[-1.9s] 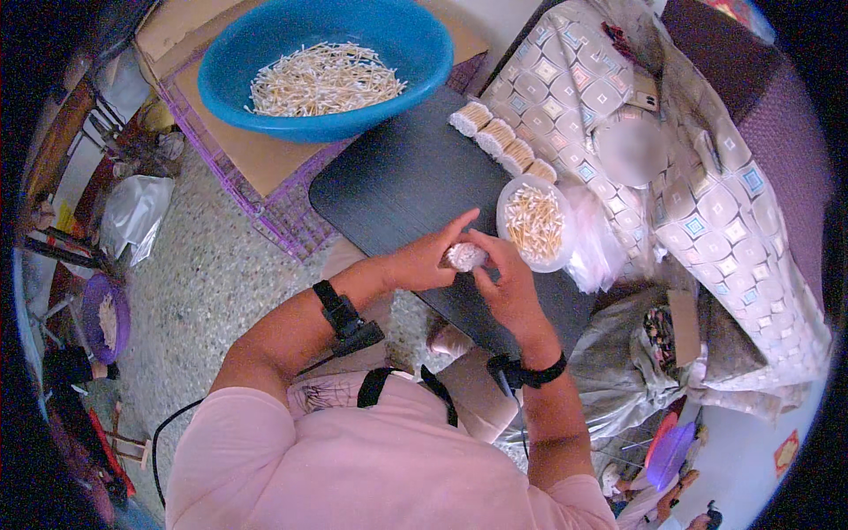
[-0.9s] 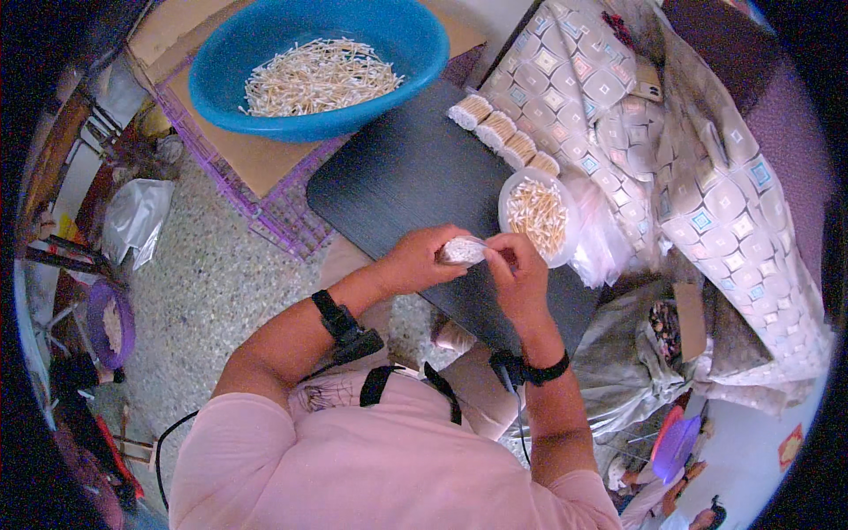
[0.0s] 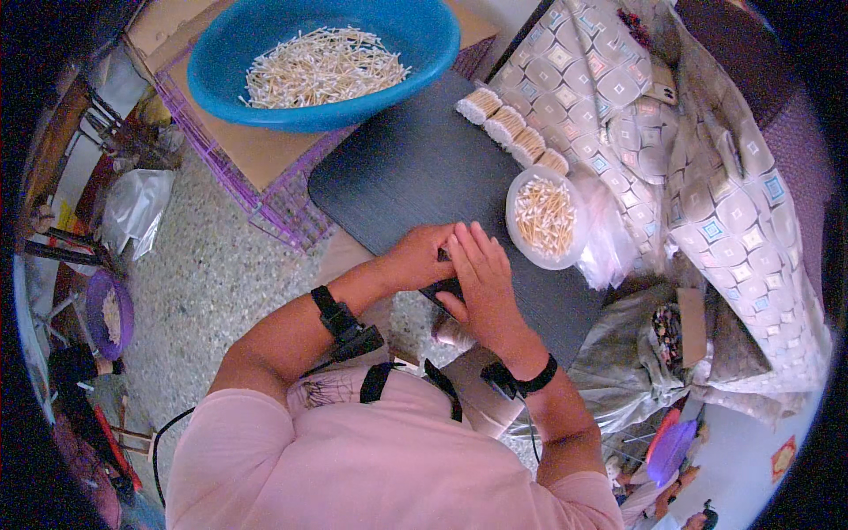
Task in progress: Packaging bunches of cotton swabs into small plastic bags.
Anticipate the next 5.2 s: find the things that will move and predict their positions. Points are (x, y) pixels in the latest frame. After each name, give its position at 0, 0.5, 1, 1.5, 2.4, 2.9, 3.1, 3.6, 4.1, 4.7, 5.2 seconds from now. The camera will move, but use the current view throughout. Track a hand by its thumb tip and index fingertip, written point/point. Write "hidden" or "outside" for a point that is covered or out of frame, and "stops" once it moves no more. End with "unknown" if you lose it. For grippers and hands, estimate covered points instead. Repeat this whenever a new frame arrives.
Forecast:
left hand: (465, 269)/(468, 239) (452, 272)/(460, 231) (446, 252)/(453, 234) (441, 246)/(446, 237) (447, 238)/(447, 235) (450, 241)/(451, 238) (453, 246)/(453, 241) (458, 247)/(460, 245) (458, 249)/(460, 244) (454, 243)/(457, 239) (460, 254)/(467, 240)
right hand: (444, 295)/(456, 236) (503, 266)/(514, 234) (490, 253)/(491, 241) (490, 258)/(490, 246) (486, 260)/(488, 251) (487, 258)/(490, 254) (485, 259)/(488, 256) (482, 260)/(484, 255) (477, 264)/(481, 256) stops

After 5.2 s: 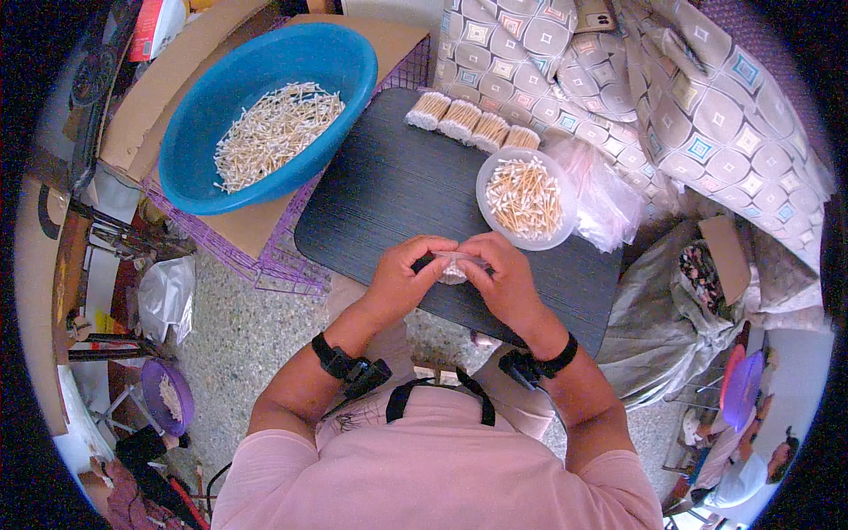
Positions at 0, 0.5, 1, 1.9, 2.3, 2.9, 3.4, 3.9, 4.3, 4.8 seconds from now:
small clear bag of cotton swabs: (452, 268) (452, 267) (457, 272) (458, 273) (456, 269) (427, 177) (437, 102) (438, 102) (423, 99) (434, 101)
left hand: (447, 262)/(450, 246) (449, 265)/(451, 245) (454, 279)/(451, 251) (459, 276)/(452, 248) (453, 269)/(443, 248) (424, 180)/(420, 164) (424, 105)/(422, 99) (421, 98)/(413, 97) (405, 89)/(406, 95) (403, 103)/(402, 96)
right hand: (462, 265)/(464, 255) (465, 264)/(465, 250) (483, 266)/(484, 255) (542, 274)/(552, 254) (542, 271)/(551, 251) (539, 275)/(549, 254) (537, 280)/(547, 257) stops

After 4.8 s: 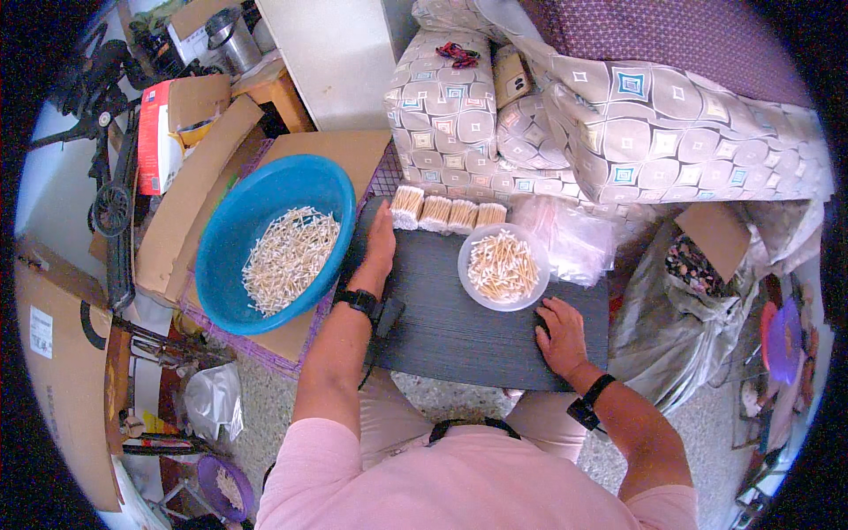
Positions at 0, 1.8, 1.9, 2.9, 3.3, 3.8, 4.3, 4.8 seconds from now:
left hand: (388, 209)/(387, 201) (438, 312)/(433, 290) (431, 313)/(426, 294) unknown
right hand: (540, 332)/(541, 310) (540, 323)/(544, 303) (535, 321)/(537, 303) (541, 301)/(544, 281) (537, 327)/(540, 308) stops

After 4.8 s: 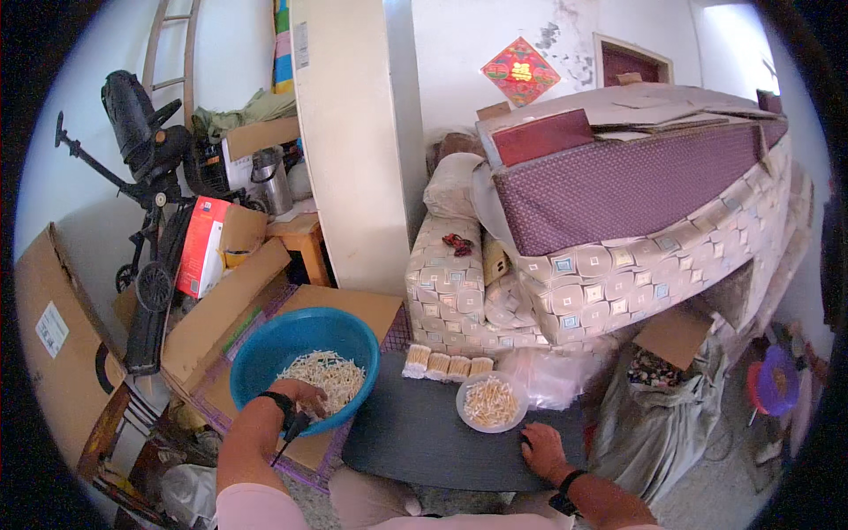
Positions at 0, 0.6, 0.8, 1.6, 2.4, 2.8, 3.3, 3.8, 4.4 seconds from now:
handful of loose cotton swabs: hidden (298, 398) (285, 376) (277, 360) (455, 372) (491, 390) (491, 396) hidden hidden
left hand: (322, 409)/(321, 400) (302, 405)/(304, 400) (291, 378)/(291, 377) (281, 358)/(281, 357) (455, 368)/(456, 361) (493, 392)/(492, 384) (484, 391)/(490, 377) (473, 383)/(474, 368) (492, 405)/(498, 379)

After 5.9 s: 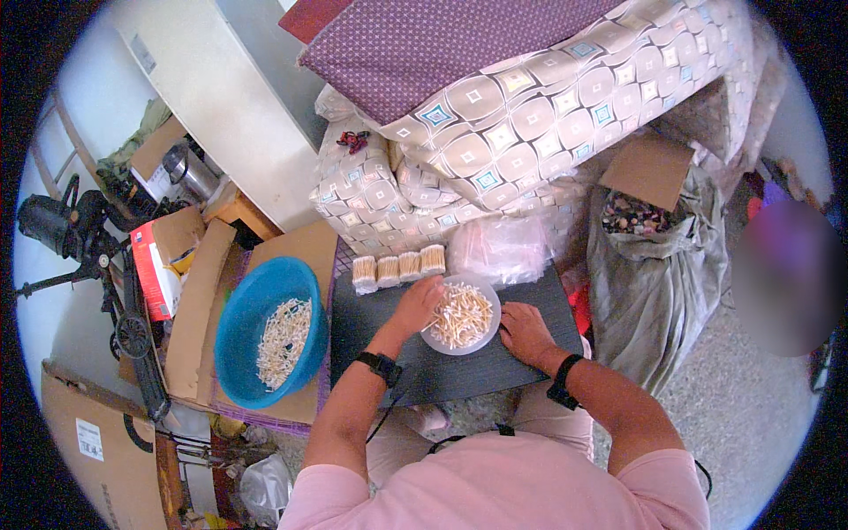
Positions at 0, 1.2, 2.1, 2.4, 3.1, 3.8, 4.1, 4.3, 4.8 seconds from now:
single cotton swab: hidden hidden hidden hidden (453, 274) (481, 339) (467, 341) (463, 344) (463, 347)
left hand: (439, 291)/(438, 280) outside (430, 351)/(433, 346) (430, 351)/(431, 346) (433, 350)/(437, 345) (433, 347)/(435, 344) (452, 353)/(453, 349) (462, 358)/(457, 353) (459, 361)/(455, 356)
right hand: (502, 334)/(498, 314) (503, 330)/(497, 315) (494, 305)/(485, 293) (447, 321)/(434, 311) (454, 282)/(451, 281) (477, 339)/(478, 341) (469, 334)/(463, 340) (469, 332)/(462, 335) (464, 344)/(458, 344)

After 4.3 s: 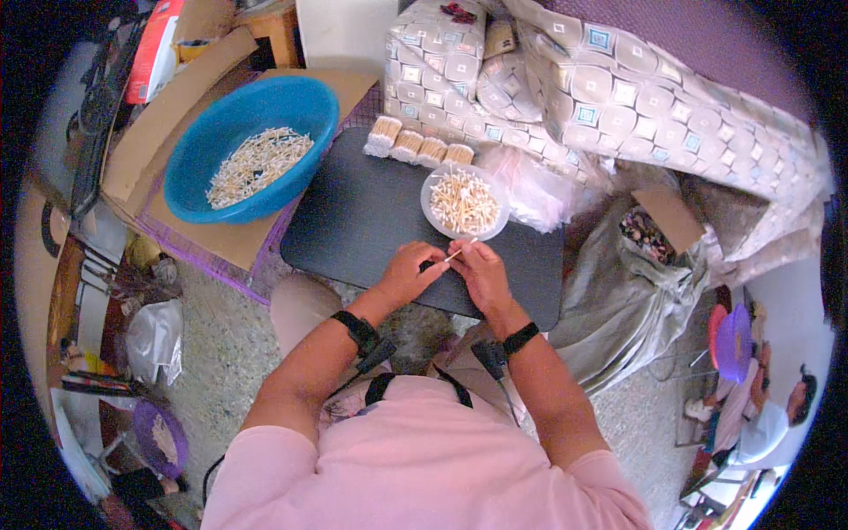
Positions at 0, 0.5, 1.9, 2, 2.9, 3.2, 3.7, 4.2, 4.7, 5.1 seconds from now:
single cotton swab: (453, 254) (450, 257) (447, 257) (436, 254) (424, 243) (426, 246) (429, 242) (427, 250) hidden hidden
single cotton swab: hidden hidden hidden hidden (501, 219) (505, 210) (475, 242) (449, 256) stops
left hand: (445, 268)/(441, 261) (440, 270)/(437, 263) (432, 260)/(430, 256) (430, 256)/(429, 253) (430, 245)/(431, 240) (432, 246)/(433, 241) (440, 249)/(436, 243) (439, 256)/(436, 252) (445, 270)/(439, 266) (446, 274)/(432, 272)
right hand: (468, 245)/(456, 245) (455, 255)/(446, 252) (449, 259)/(450, 258) (445, 262)/(445, 261) (498, 218)/(505, 210) (498, 211)/(502, 208) (485, 245)/(484, 244) (457, 260)/(457, 257) (461, 259)/(460, 255) (448, 266)/(447, 264)

